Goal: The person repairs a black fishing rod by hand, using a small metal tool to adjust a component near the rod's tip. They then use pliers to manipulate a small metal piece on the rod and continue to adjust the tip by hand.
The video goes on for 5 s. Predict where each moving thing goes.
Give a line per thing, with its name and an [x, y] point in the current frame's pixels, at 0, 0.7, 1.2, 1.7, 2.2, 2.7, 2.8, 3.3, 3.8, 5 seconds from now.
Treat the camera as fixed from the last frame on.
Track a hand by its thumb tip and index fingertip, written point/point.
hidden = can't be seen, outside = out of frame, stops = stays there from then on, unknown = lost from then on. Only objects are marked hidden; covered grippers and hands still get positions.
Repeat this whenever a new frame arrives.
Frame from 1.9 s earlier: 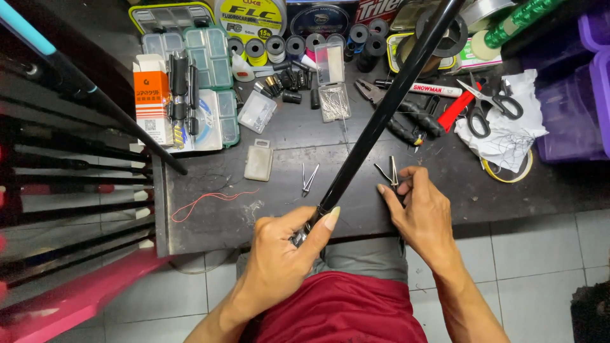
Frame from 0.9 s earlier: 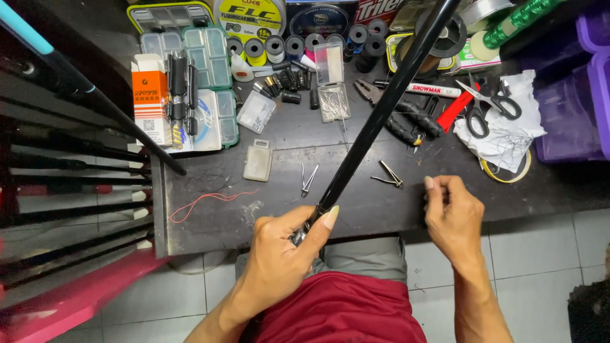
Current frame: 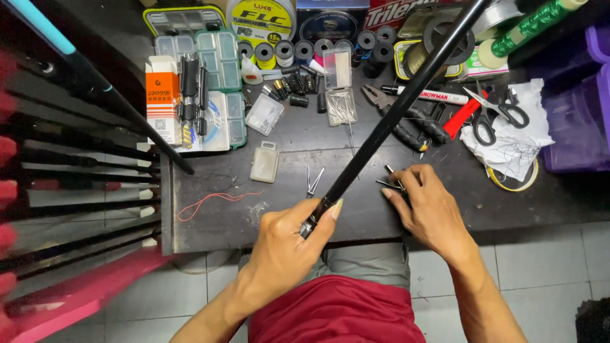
black fishing rod: [391, 119] [453, 81] [481, 19] [480, 14] [479, 18] [476, 24] [469, 24] [387, 64] [390, 87] [380, 116]
gold-toned metal nail clipper: [393, 181] [464, 179] [439, 132] [431, 133] [432, 136] [445, 143] [469, 141] [411, 178] [410, 184] [410, 184]
left hand: [334, 212]/[329, 219] [375, 175]/[357, 179] [396, 131]/[374, 124] [388, 122]/[366, 132] [391, 125]/[367, 130] [393, 132]/[362, 143] [387, 138]/[359, 144] [334, 194]/[325, 212] [337, 223]/[340, 233] [337, 239]/[315, 222]
right hand: [389, 192]/[395, 179] [473, 191]/[493, 162] [434, 161]/[486, 113] [420, 160]/[475, 120] [424, 164]/[472, 124] [439, 165]/[494, 136] [462, 162]/[522, 130] [397, 182]/[410, 176] [382, 231]/[348, 195] [419, 231]/[416, 239]

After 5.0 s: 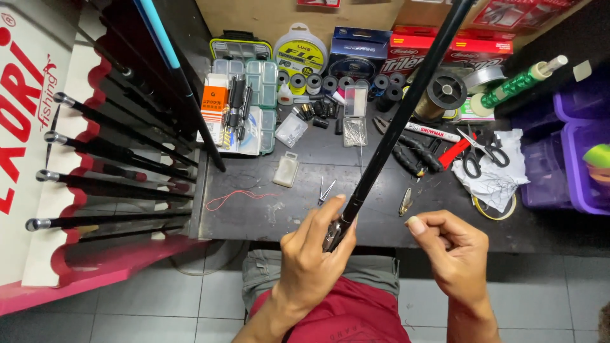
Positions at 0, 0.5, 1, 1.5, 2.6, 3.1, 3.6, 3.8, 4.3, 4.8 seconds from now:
black fishing rod: [394, 131] [400, 121] [391, 113] [362, 107] [378, 108] [404, 109] [407, 108] [409, 109] [406, 110] [423, 109]
thin gold thread: hidden hidden hidden hidden [444, 170] [405, 193] [359, 221] [358, 219] [364, 208] [373, 193]
left hand: [353, 218]/[341, 199] [356, 209]/[352, 191] [347, 206]/[342, 188] [331, 204]/[322, 187] [346, 210]/[338, 188] [358, 217]/[351, 192] [385, 250]/[351, 194] [381, 247]/[354, 194] [349, 219]/[355, 195] [359, 222]/[368, 198]
right hand: [413, 223]/[410, 230] [413, 215]/[410, 222] [416, 195]/[406, 194] [411, 147]/[412, 140] [460, 167]/[457, 171] [365, 176]/[356, 179] [375, 222]/[377, 232] [376, 219]/[376, 228] [381, 214]/[379, 211] [381, 190]/[395, 183]

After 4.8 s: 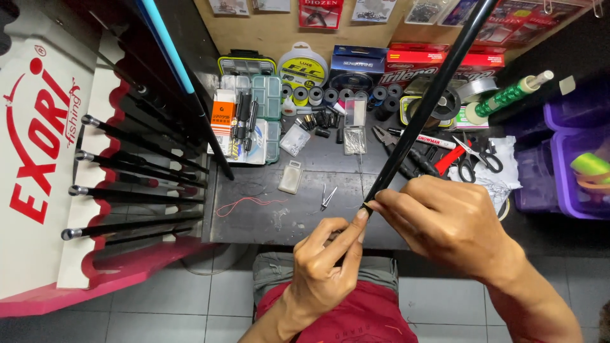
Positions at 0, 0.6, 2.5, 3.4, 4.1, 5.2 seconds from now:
black fishing rod: [411, 133] [433, 132] [360, 128] [400, 128] [414, 133] [407, 130]
thin gold thread: [367, 207] [375, 210] [438, 194] [365, 194] [368, 206] [365, 203]
left hand: [356, 231]/[363, 212] [363, 234]/[375, 217] [321, 224]/[320, 205] [350, 221]/[356, 201] [358, 228]/[348, 195] [375, 240]/[360, 228]
right hand: [374, 205]/[386, 199] [373, 200]/[400, 207] [589, 141]/[594, 119] [394, 225]/[373, 214] [397, 226]/[385, 216] [400, 212]/[383, 189]

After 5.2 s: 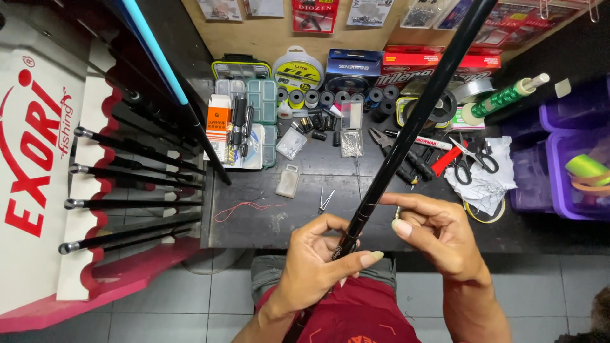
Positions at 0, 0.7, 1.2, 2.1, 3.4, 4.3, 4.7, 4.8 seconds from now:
black fishing rod: [404, 143] [411, 141] [407, 142] [405, 145] [417, 150] [423, 149] stops
thin gold thread: [363, 215] [370, 212] [369, 213] [368, 213] [374, 220] stops
left hand: [373, 254]/[359, 240] [376, 264]/[353, 246] [365, 261]/[359, 242] [352, 246]/[367, 250] [366, 273]/[353, 225] [376, 268]/[367, 226] [365, 254]/[365, 223] [362, 253]/[362, 224]
right hand: [398, 225]/[380, 200] [400, 231]/[382, 206] [402, 232]/[384, 208] [397, 236]/[379, 213] [404, 242]/[388, 216] [407, 237]/[390, 212] [403, 232]/[400, 231] [406, 217]/[411, 220]

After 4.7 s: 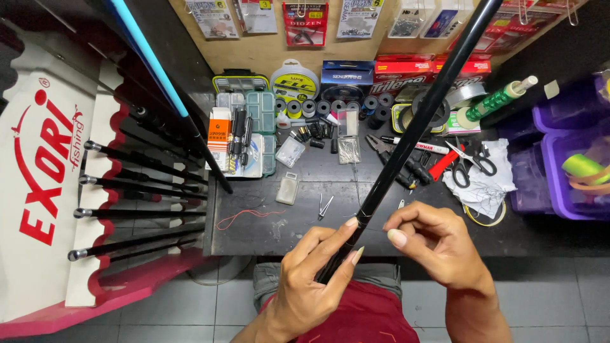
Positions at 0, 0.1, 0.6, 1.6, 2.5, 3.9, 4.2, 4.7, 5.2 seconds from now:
black fishing rod: [405, 146] [404, 146] [406, 151] [373, 146] [373, 163] [411, 152] [396, 150] [384, 165] [412, 198]
thin gold thread: [366, 215] [364, 215] [360, 222] [361, 214] [314, 243] [356, 228] [346, 221] [323, 240] [432, 175]
left hand: [354, 252]/[351, 222] [351, 252]/[349, 223] [345, 257]/[349, 231] [327, 241]/[328, 216] [301, 268]/[306, 248] [346, 263]/[344, 231] [332, 253]/[332, 227] [306, 263]/[314, 243] [309, 287]/[323, 271]
right hand: [392, 231]/[390, 231] [395, 217]/[400, 220] [363, 241]/[351, 232] [403, 214]/[395, 222] [511, 107]/[501, 89] [411, 210]/[353, 192] [380, 229]/[370, 226] [518, 196]/[520, 203] [579, 4]/[520, 40]

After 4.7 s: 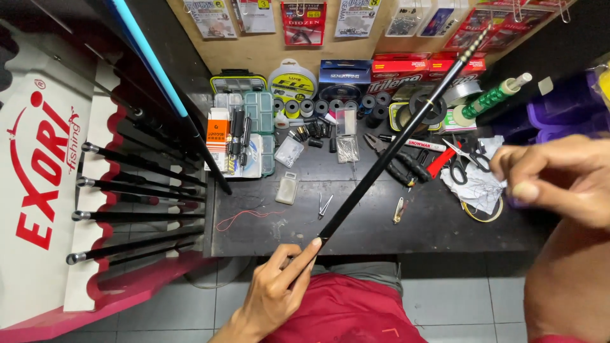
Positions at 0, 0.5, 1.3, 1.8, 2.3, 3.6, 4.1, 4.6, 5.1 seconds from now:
black fishing rod: [383, 162] [412, 194] [406, 142] [397, 135] [396, 136] [399, 136] [391, 133] [381, 130] [376, 130]
thin gold thread: [325, 238] [431, 171] [356, 212] [362, 218] [364, 218] [376, 216] [379, 215] [377, 212] [367, 213]
left hand: [308, 261]/[316, 242] [312, 286]/[325, 269] [333, 235]/[348, 220] [330, 229]/[344, 213] [337, 228]/[343, 212] [345, 226]/[348, 208] [343, 224]/[341, 205] [337, 219]/[335, 200] [334, 218]/[333, 198]
right hand: [517, 188]/[519, 195] [569, 1]/[512, 37] [388, 226]/[354, 193] [380, 227]/[378, 230] [385, 226]/[385, 233] [407, 229]/[399, 225] [466, 228]/[449, 236] [467, 234]/[464, 230] [466, 256]/[469, 244]

